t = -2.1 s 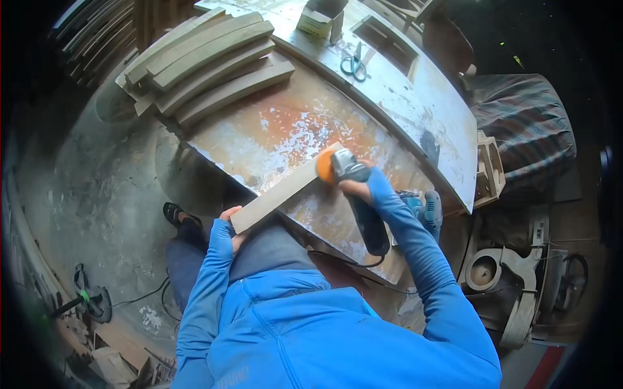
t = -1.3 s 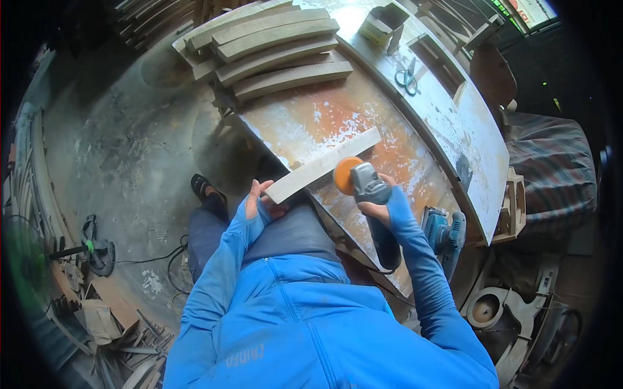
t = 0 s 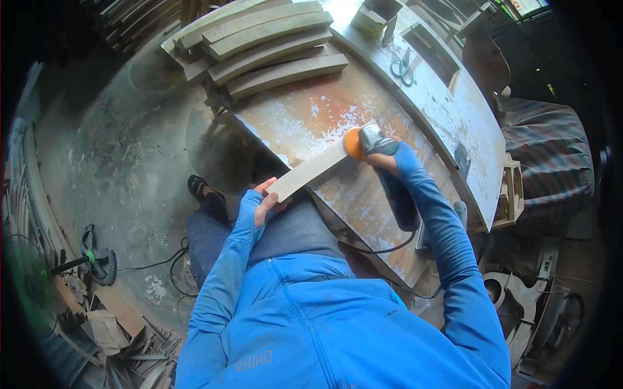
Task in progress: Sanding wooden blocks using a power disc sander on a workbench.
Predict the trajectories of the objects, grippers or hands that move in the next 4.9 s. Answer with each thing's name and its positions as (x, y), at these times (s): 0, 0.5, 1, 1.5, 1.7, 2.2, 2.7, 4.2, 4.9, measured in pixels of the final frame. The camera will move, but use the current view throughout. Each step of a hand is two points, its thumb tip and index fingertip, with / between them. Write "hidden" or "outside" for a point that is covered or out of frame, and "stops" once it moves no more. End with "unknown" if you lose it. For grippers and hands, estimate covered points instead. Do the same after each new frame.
teal disc sander with orange pad: (387, 172) (366, 185) (401, 180) (396, 228) (391, 229) (381, 215) (383, 216) (377, 209) (379, 227)
curved wooden block: (313, 167) (322, 167) (331, 164) (423, 135) (445, 115) (338, 124) (370, 114) (397, 46) hidden
left hand: (274, 192)/(273, 179) (264, 204)/(260, 189) (259, 202)/(261, 190) (326, 157)/(326, 164) (361, 132)/(362, 142) (272, 185)/(276, 179) (287, 163)/(291, 161) (341, 75)/(337, 81) (173, 212)/(167, 205)
right hand: (370, 160)/(379, 144) (346, 182)/(358, 157) (408, 156)/(403, 152) (422, 227)/(399, 213) (418, 227)/(399, 212) (414, 205)/(388, 190) (411, 209)/(387, 194) (402, 202)/(372, 194) (418, 217)/(387, 197)

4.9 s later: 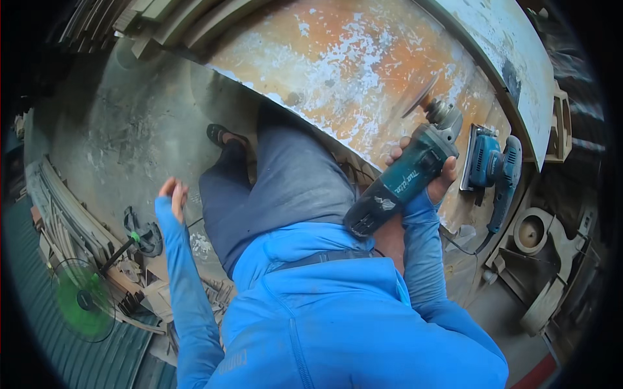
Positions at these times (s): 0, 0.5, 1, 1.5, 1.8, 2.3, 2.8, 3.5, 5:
teal disc sander with orange pad: (409, 172) (439, 186) (420, 69) (306, 77) (286, 57) (212, 34) (277, 88) (403, 168) (391, 214)
round-topped wooden stool: (389, 243) (313, 284) (275, 301) (276, 298) (267, 293) (242, 276) (219, 270) (220, 214) (230, 221)
left hand: (177, 187)/(172, 179) (213, 239)/(204, 232) (313, 280)/(290, 285) (306, 296)/(296, 299) (306, 301)/(302, 304) (292, 309)/(276, 305) (277, 299)/(278, 296) (255, 268)/(255, 265) (118, 217)/(116, 213)
right hand: (460, 162)/(418, 129) (488, 176)/(461, 149) (453, 15)/(395, 12) (270, 2)/(244, 30) outside/(246, 20) outside (247, 7)/(261, 20) (458, 140)/(416, 107) (487, 200)/(438, 153)

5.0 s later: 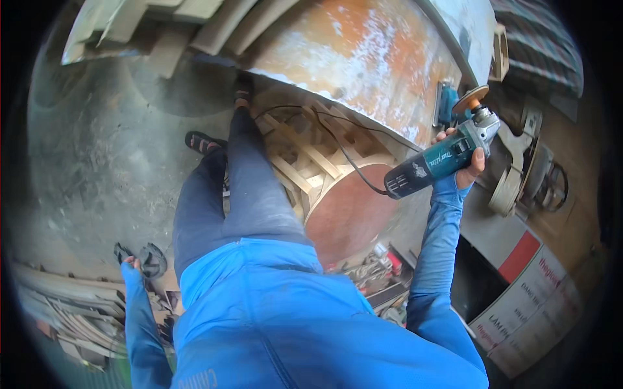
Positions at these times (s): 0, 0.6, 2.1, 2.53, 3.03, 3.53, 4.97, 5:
teal disc sander with orange pad: (443, 158) (440, 173) (455, 54) (439, 50) (466, 115) (452, 142) (415, 125) (414, 126)
curved wooden block: (265, 21) (265, 21) (265, 21) (265, 21) (265, 21) (318, 3) (375, 85) (373, 85)
round-topped wooden stool: (331, 190) (349, 174) (300, 167) (290, 157) (298, 172) hidden hidden hidden
left hand: (136, 258)/(130, 255) (314, 167)/(325, 159) (313, 180)/(312, 177) (315, 179)/(314, 177) (253, 90)/(242, 82) (278, 53)/(259, 39) (336, 116)/(325, 100) (334, 116)/(323, 101)
right hand: (483, 151)/(457, 128) (477, 176)/(464, 150) (503, 43)/(470, 16) (486, 33)/(447, 14) (500, 110)/(475, 89) (468, 139)/(453, 119) (413, 124)/(418, 93) (410, 126)/(416, 93)

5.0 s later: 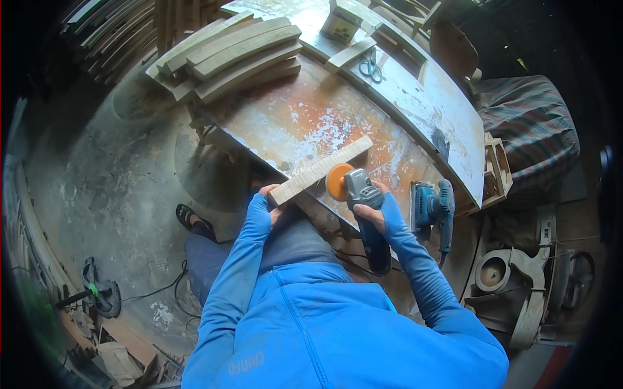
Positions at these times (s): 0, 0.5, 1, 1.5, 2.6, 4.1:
teal disc sander with orange pad: (366, 216) (341, 213) (350, 208) (355, 206) (391, 188) (346, 205)
left hand: (286, 206)/(277, 186) (286, 207)/(279, 191) (285, 210)/(279, 193) (282, 216)/(276, 199) (280, 216)/(276, 198) (291, 208)/(286, 191)
right hand: (355, 209)/(370, 184) (320, 216)/(331, 182) (330, 208)/(342, 179) (334, 205)/(347, 177) (376, 170)/(383, 158) (326, 210)/(329, 179)

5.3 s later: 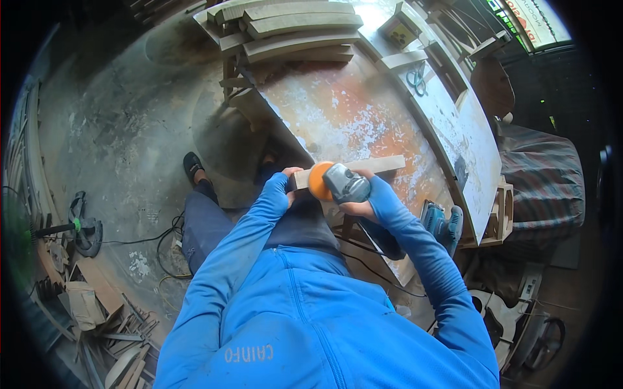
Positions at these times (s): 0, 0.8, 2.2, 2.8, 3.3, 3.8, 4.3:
teal disc sander with orange pad: (362, 207) (354, 204) (398, 207) (390, 203) (365, 214) (409, 194) (376, 234)
curved wooden block: (349, 169) (351, 169) (342, 170) (340, 170) (338, 170) (327, 163) (340, 152)
left hand: (300, 190)/(301, 171) (299, 190)/(298, 171) (293, 195)/(293, 177) (293, 198)/(293, 179) (289, 202)/(288, 180) (280, 194)/(275, 176) (329, 140)/(350, 133)
right hand: (343, 210)/(350, 177) (336, 204)/(343, 170) (383, 191)/(392, 175) (377, 194)/(387, 172) (347, 212)/(357, 181) (419, 170)/(414, 164) (413, 224)/(391, 210)

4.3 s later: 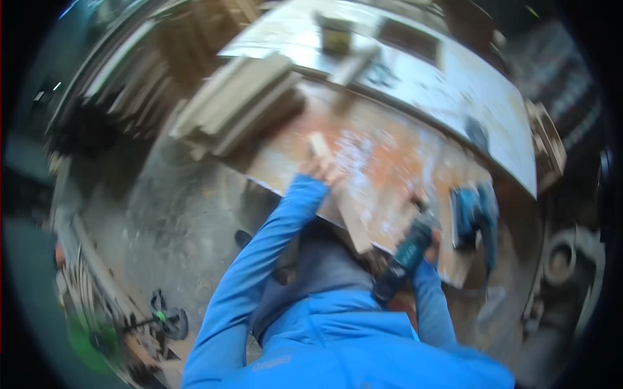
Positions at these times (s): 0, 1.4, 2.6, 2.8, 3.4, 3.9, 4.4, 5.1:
teal disc sander with orange pad: (406, 255) (366, 252) (353, 251) (377, 244) (365, 254) (415, 219) (424, 205) (394, 240)
curved wooden block: (340, 194) (351, 208) (349, 211) (348, 213) stops
left hand: (326, 188)/(339, 173) (325, 251)/(313, 234) (320, 253)/(313, 235) (314, 253)/(308, 238) (317, 256)/(311, 240) (314, 257)/(310, 240) (311, 262)/(307, 242) (310, 261)/(305, 243)
right hand: (440, 229)/(415, 224) (344, 261)/(355, 220) (333, 265)/(341, 226) (355, 253)/(365, 215) (344, 265)/(355, 226) (393, 204)/(400, 188) (399, 191)/(407, 178) (376, 246)/(387, 210)

